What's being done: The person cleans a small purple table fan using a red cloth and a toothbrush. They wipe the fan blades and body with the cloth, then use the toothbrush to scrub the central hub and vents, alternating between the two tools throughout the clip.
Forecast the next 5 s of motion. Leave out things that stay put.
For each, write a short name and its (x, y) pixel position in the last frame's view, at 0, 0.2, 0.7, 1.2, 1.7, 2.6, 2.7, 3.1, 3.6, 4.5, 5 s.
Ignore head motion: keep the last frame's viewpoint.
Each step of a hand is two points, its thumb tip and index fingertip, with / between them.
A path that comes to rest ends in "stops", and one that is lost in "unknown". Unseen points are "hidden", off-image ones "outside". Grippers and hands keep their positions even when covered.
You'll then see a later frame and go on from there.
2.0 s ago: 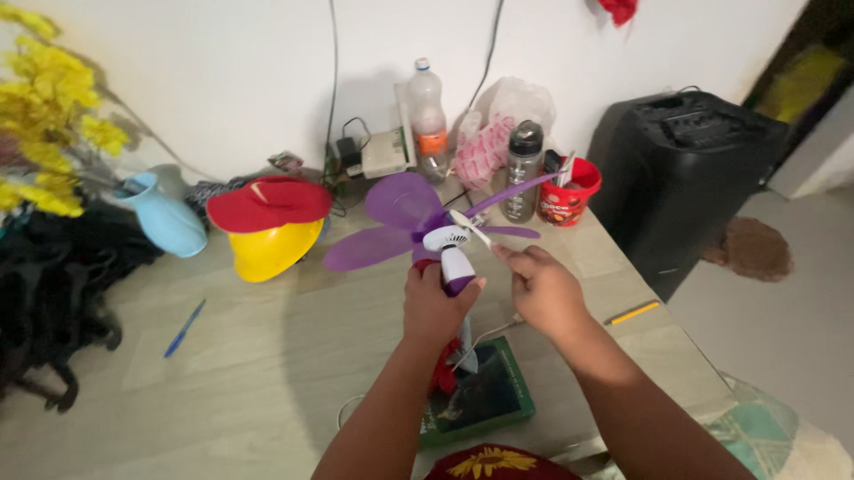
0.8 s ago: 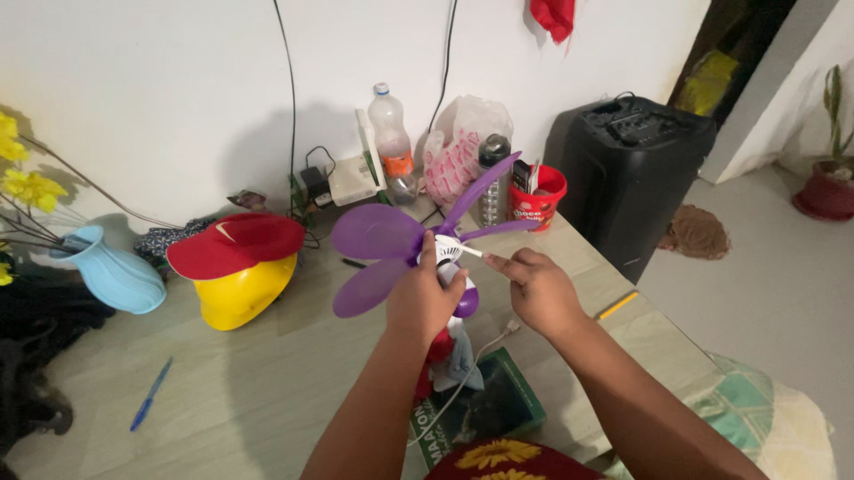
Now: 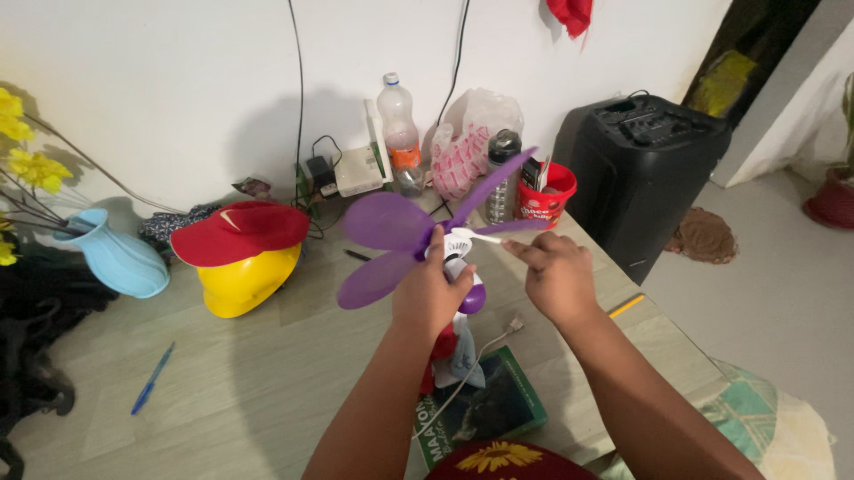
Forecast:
small purple table fan: (451, 251) (452, 250) (456, 249) (451, 251) (444, 252) (442, 254) (441, 254) (442, 256) (450, 255) (461, 251) (485, 272)
white and purple toothbrush: (491, 240) (491, 239) (527, 225) (564, 194) (502, 264) (488, 280) (483, 278) (476, 267) (477, 252) (527, 287) (536, 304)
red cloth: (440, 349) (442, 349) (445, 349) (444, 350) (442, 349) (419, 341) (420, 342) (418, 345) (451, 345) (461, 354) (375, 353)
dark green book: (478, 407) (478, 407) (478, 407) (478, 407) (478, 407) (478, 407) (478, 407) (478, 407) (478, 407) (471, 410) (416, 420)
left hand: (472, 271)/(434, 227) (474, 270)/(438, 226) (476, 272)/(439, 228) (472, 273)/(435, 231) (455, 274)/(417, 256) (437, 250)/(422, 246) (437, 250)/(420, 248) (439, 251)/(424, 250) (457, 312)/(428, 260) (484, 296)/(467, 267) (480, 327)/(481, 283)
right hand: (533, 260)/(504, 244) (535, 262)/(508, 245) (549, 254)/(547, 225) (538, 230)/(531, 219) (515, 275)/(501, 285) (466, 326)/(466, 311) (457, 326)/(458, 305) (449, 328)/(451, 297) (458, 329)/(459, 284) (524, 329)/(528, 316) (551, 336)/(543, 334)

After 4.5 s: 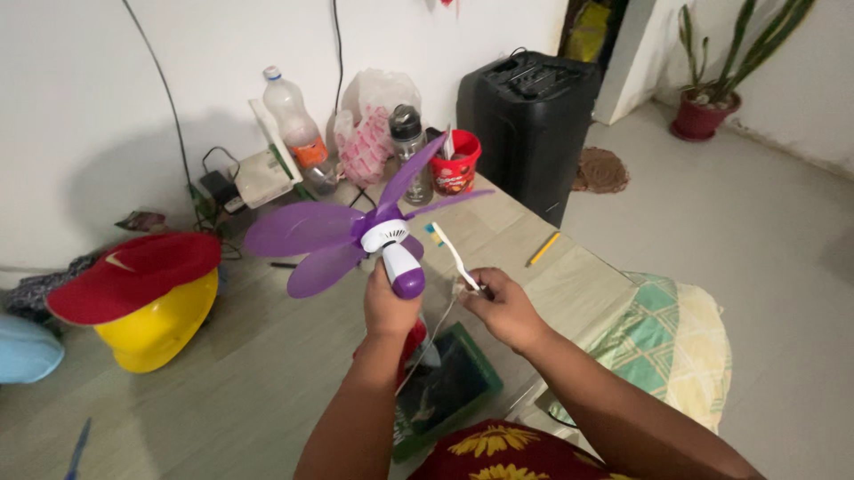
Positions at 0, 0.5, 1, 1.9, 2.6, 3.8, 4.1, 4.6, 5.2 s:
small purple table fan: (386, 240) (413, 254) (379, 273) (361, 283) (368, 279) stops
white and purple toothbrush: (456, 259) (468, 272) (413, 297) (414, 321) (406, 291) (399, 300) (408, 290) (395, 291) (393, 298)
red cloth: (411, 340) (322, 366) (357, 384) (337, 386) (344, 376) (346, 382) (345, 383) (347, 382) (339, 380)
dark green book: (438, 389) (386, 419) (365, 441) stops
left hand: (419, 278)/(395, 254) (421, 309)/(412, 266) (388, 337)/(375, 293) (348, 278)/(363, 288) (339, 262)/(357, 284) (347, 259)/(366, 268) (343, 259)/(365, 264) (343, 258)/(368, 271) (344, 259)/(368, 273)
right hand: (463, 299)/(464, 285) (488, 299)/(482, 298) (441, 316)/(439, 304) (437, 339)/(438, 334) (423, 312)/(423, 309) (420, 313)/(421, 308) (424, 310)/(426, 306) (418, 311)/(422, 303) (414, 321)/(414, 323)

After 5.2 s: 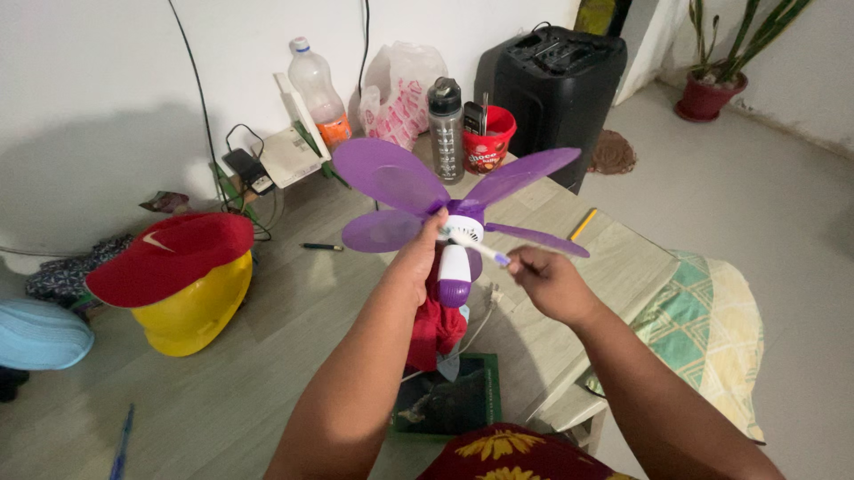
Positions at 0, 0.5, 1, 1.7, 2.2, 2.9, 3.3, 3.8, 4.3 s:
white and purple toothbrush: (486, 251) (500, 243) (499, 250) (504, 252) (509, 253) (492, 252) (493, 262) (483, 255) (484, 253)
left hand: (443, 211)/(455, 229) (444, 221)/(444, 251) (482, 279)/(438, 213) (486, 277)/(429, 220) (482, 278)/(426, 222) (481, 280)/(426, 224) (482, 280)/(426, 225) (483, 280)/(431, 231) (483, 280)/(431, 231)
right hand: (509, 271)/(506, 274) (521, 262)/(520, 257) (518, 270)/(517, 265) (520, 274)/(517, 267) (529, 270)/(527, 261) (520, 269)/(514, 259) (509, 277)/(507, 274) (495, 277)/(490, 275) (497, 273)/(492, 276)

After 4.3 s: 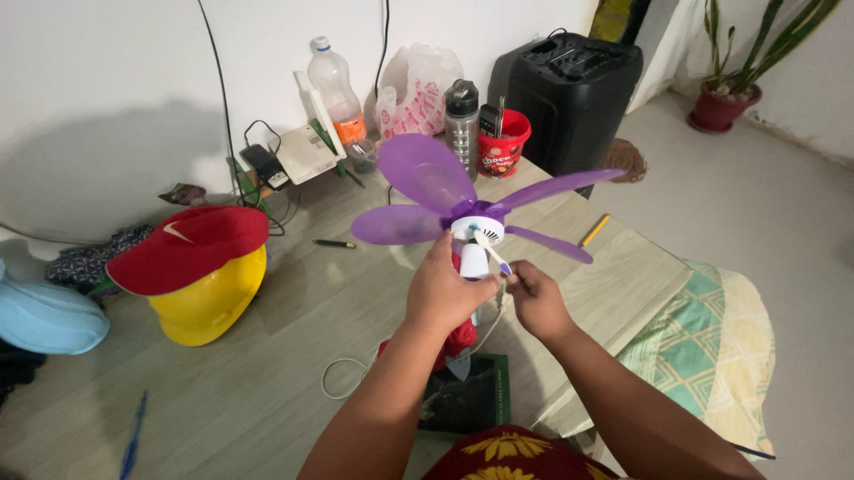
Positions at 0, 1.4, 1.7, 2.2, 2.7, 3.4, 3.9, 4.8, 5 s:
white and purple toothbrush: (496, 256) (503, 249) (516, 260) (500, 269) (502, 262) (505, 259) (513, 250) (505, 255) (501, 260)
right hand: (508, 275)/(503, 279) (513, 272)/(509, 270) (522, 284)/(519, 285) (509, 289)/(506, 295) (517, 281)/(515, 275) (521, 275)/(520, 267) (528, 265)/(528, 259) (526, 267)/(525, 260) (517, 281)/(511, 288)

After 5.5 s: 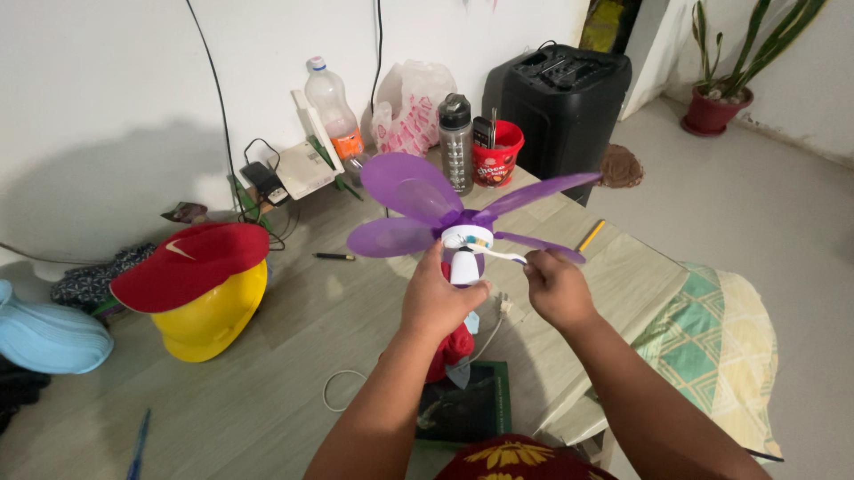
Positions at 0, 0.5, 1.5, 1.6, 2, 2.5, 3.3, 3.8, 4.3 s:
white and purple toothbrush: (504, 255) (496, 267) (501, 259) (498, 264) (502, 268) (494, 267) (477, 286) (476, 334) (422, 303)
red cloth: (452, 349) (449, 350) (449, 348) (449, 348) (446, 348) (447, 348) (452, 348) (476, 369) (515, 318)
left hand: (488, 283)/(437, 239) (485, 285)/(434, 242) (487, 284)/(440, 239) (485, 285)/(440, 241) (481, 283)/(431, 241) (482, 283)/(433, 241) (487, 302)/(441, 262) (454, 291)/(483, 308) (431, 258)/(445, 249)
right hand: (528, 267)/(528, 260) (518, 286)/(511, 295) (518, 271)/(517, 265) (512, 278)/(507, 279) (516, 282)/(508, 284) (512, 285)/(503, 290) (499, 301)/(491, 309) (502, 314)/(480, 299) (550, 254)/(545, 255)

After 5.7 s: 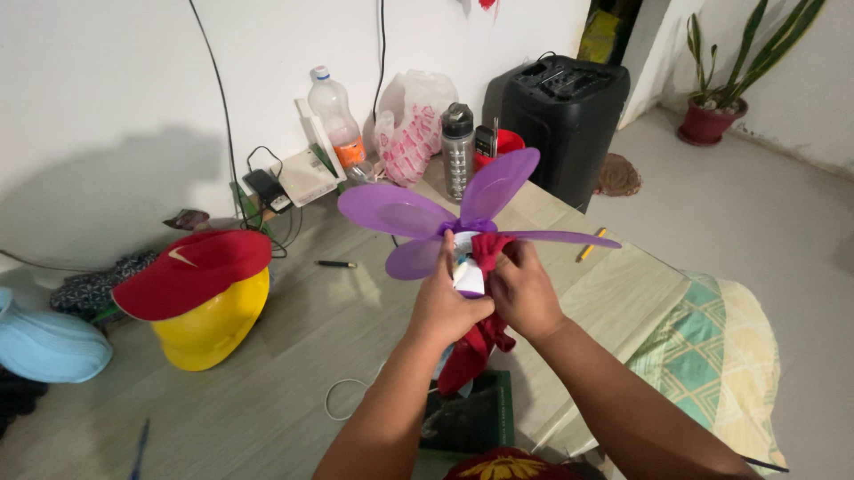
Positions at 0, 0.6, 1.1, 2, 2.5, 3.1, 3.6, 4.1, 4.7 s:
red cloth: (482, 313) (483, 312) (482, 309) (490, 291) (492, 299) (486, 302) (489, 305) stops
right hand: (497, 277)/(489, 250) (508, 278)/(491, 265) (492, 278)/(483, 260) (497, 270)/(505, 265) (510, 296)/(496, 277) (495, 284)/(486, 263) (504, 291)/(497, 269) (490, 257)/(494, 259) (504, 279)/(509, 275)

